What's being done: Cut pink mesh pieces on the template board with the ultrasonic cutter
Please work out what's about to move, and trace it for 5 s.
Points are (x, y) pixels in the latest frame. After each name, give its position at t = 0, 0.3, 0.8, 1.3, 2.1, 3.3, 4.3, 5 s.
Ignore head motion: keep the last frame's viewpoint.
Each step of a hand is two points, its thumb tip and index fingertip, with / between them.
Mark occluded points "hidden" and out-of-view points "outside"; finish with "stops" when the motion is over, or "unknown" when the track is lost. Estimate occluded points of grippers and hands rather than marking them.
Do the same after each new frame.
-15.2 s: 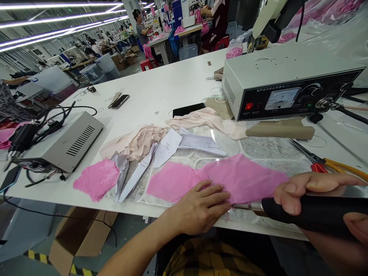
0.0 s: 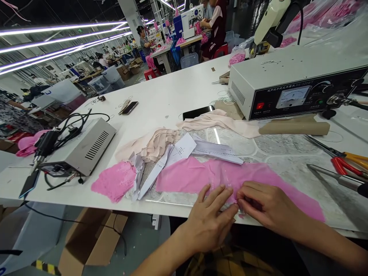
left hand: (231, 219)/(238, 205) (231, 219)/(238, 207) (245, 207)/(238, 193) (244, 202)/(237, 197) (232, 198)/(238, 202) (229, 211)/(241, 203) (231, 212)/(244, 200) (232, 214)/(251, 200)
right hand: (240, 197)/(247, 207) (240, 196)/(247, 206) (238, 192)/(244, 202) (238, 192)/(245, 203) (240, 191)/(245, 201) (312, 218)/(298, 206) unknown

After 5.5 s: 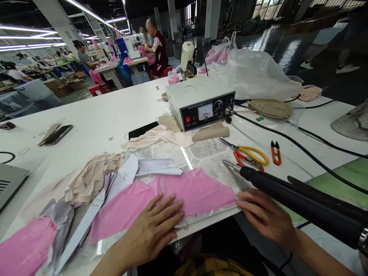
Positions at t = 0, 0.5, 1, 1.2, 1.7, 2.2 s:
left hand: (173, 231)/(186, 213) (212, 219)/(222, 203) (210, 221)/(221, 207) (209, 221)/(220, 208) (210, 221)/(221, 208) (219, 192)/(220, 188)
right hand: (246, 207)/(237, 204) (245, 211)/(235, 207) (247, 208)/(238, 205) (245, 209)/(236, 204) (244, 205)/(236, 201) (240, 200)/(239, 200)

